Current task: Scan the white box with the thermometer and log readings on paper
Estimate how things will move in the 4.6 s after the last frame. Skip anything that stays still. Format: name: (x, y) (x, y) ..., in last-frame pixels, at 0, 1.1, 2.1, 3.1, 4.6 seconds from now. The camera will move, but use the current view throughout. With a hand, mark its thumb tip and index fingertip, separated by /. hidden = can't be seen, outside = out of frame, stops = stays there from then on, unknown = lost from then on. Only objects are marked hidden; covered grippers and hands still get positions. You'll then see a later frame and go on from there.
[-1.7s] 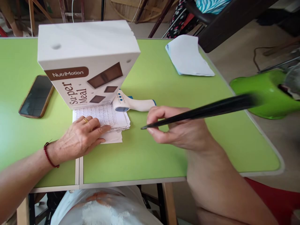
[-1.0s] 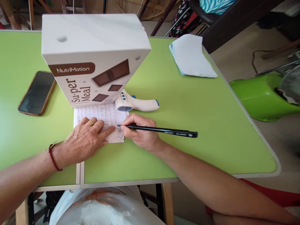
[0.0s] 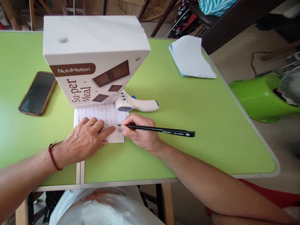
white NutriMotion box: (96, 63) (96, 63) (96, 63) (96, 63) (117, 102)
white and blue infrared thermometer: (134, 103) (134, 103) (134, 103) (134, 103) (180, 129)
black pen: (157, 129) (158, 130) (160, 129) (150, 137) (124, 157)
left hand: (105, 140)/(112, 129) (105, 140)/(112, 129) (105, 140)/(112, 128) (106, 141)/(111, 129) (97, 120)/(83, 99)
right hand: (123, 126)/(125, 130) (124, 126)/(126, 131) (125, 126)/(127, 130) (141, 120)/(136, 124) (169, 158)/(152, 142)

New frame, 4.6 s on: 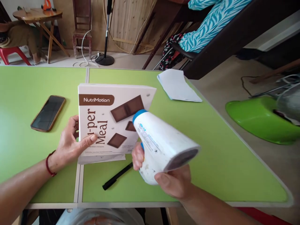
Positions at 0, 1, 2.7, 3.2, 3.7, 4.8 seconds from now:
white NutriMotion box: (114, 122) (112, 119) (103, 94) (103, 100) (95, 90) (95, 90)
white and blue infrared thermometer: (158, 147) (136, 143) (172, 127) (133, 122) (129, 119) (129, 119)
black pen: (119, 176) (119, 176) (119, 176) (119, 176) (123, 172) (144, 140)
left hand: (98, 137)/(87, 118) (101, 139)/(94, 123) (95, 130)/(85, 120) (90, 122)/(81, 114) (93, 131)/(87, 119) (108, 158)/(113, 145)
right hand: (153, 172)/(143, 158) (131, 171)/(127, 162) (146, 150)/(147, 139) (133, 126)/(132, 118) (133, 167)/(134, 165) (123, 137)/(125, 136)

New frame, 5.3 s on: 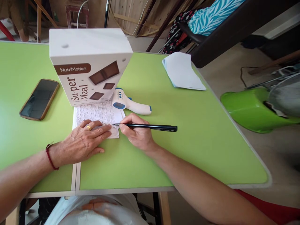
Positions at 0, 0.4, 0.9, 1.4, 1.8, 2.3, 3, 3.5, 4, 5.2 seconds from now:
black pen: (146, 126) (145, 127) (146, 126) (147, 126) (148, 126) (147, 126) (148, 125) (149, 126) (163, 130) (94, 149)
left hand: (104, 149)/(110, 134) (106, 151)/(111, 133) (105, 150)/(110, 133) (106, 150)/(110, 133) (106, 150)/(110, 133) (105, 151)/(111, 133) (105, 151)/(110, 134) (106, 151)/(111, 133) (105, 151)/(110, 133) (78, 103)/(66, 79)
right hand: (121, 124)/(124, 128) (121, 124)/(124, 128) (122, 124)/(124, 128) (122, 125)/(125, 128) (123, 124)/(126, 127) (123, 124)/(126, 127) (124, 123)/(126, 127) (125, 123)/(127, 127) (130, 122)/(131, 124) (129, 114)/(133, 102)

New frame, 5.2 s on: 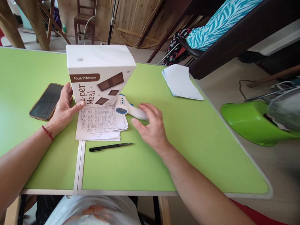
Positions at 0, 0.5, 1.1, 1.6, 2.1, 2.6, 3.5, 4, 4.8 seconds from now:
white NutriMotion box: (100, 76) (97, 79) (123, 110) (122, 110) (122, 112) (122, 111) (125, 109) (102, 86) (66, 51)
white and blue infrared thermometer: (131, 109) (136, 105) (161, 136) (147, 131) (145, 133) (146, 133) (150, 136) (150, 105) (143, 116)
left hand: (86, 106)/(76, 85) (89, 108)/(76, 89) (105, 133)/(99, 112) (105, 131)/(98, 112) (104, 136)/(99, 112) (104, 136)/(98, 111) (105, 136)/(99, 112) (90, 115)/(83, 92) (70, 94)/(57, 69)
right hand: (131, 119)/(135, 108) (132, 117)/(143, 101) (156, 171)/(141, 152) (146, 156)/(130, 132) (145, 158)/(127, 143) (146, 158)/(130, 148) (150, 169)/(132, 138) (145, 117)/(145, 104) (123, 144)/(119, 138)

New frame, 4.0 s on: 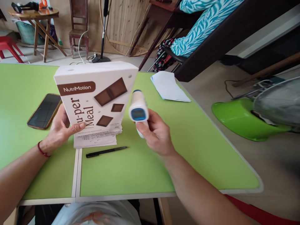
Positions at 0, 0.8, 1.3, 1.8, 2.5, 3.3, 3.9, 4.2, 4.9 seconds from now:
white NutriMotion box: (96, 99) (64, 73) (49, 70) (44, 74) (96, 98) (101, 92) stops
white and blue infrared thermometer: (140, 113) (135, 123) stops
black pen: (107, 151) (107, 151) (172, 149) (92, 111) (102, 162) (132, 132) (131, 128) stops
stack of handwritten log sheets: (97, 136) (97, 136) (97, 136) (94, 128) (88, 177) (87, 161) stops
left hand: (87, 125)/(80, 105) (68, 108)/(57, 87) (57, 103)/(49, 95) (50, 104)/(40, 95) (83, 121)/(79, 104) (104, 166)/(106, 142) (101, 163)/(106, 145) (104, 166)/(105, 141) (103, 159)/(104, 142)
right hand: (136, 124)/(136, 112) (119, 150)/(116, 144) (131, 133)/(130, 132) (88, 110)/(88, 106) (91, 170)/(90, 154) (117, 126)/(112, 123) (112, 129)/(112, 127) (111, 128)/(113, 128) (111, 127)/(112, 130)

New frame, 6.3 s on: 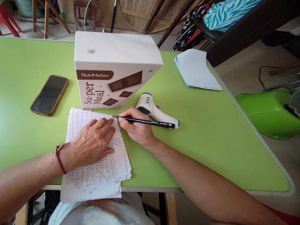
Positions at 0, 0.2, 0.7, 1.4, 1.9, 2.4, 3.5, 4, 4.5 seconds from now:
black pen: (144, 122) (144, 122) (145, 121) (147, 121) (146, 121) (148, 120) (149, 120) (148, 120) (158, 131)
right hand: (119, 118)/(121, 121) (120, 118)/(121, 121) (121, 117)/(122, 120) (122, 118)/(123, 121) (122, 117)/(123, 121) (123, 117)/(124, 121) (124, 116)/(126, 120) (124, 117)/(125, 120) (130, 118)/(128, 118)

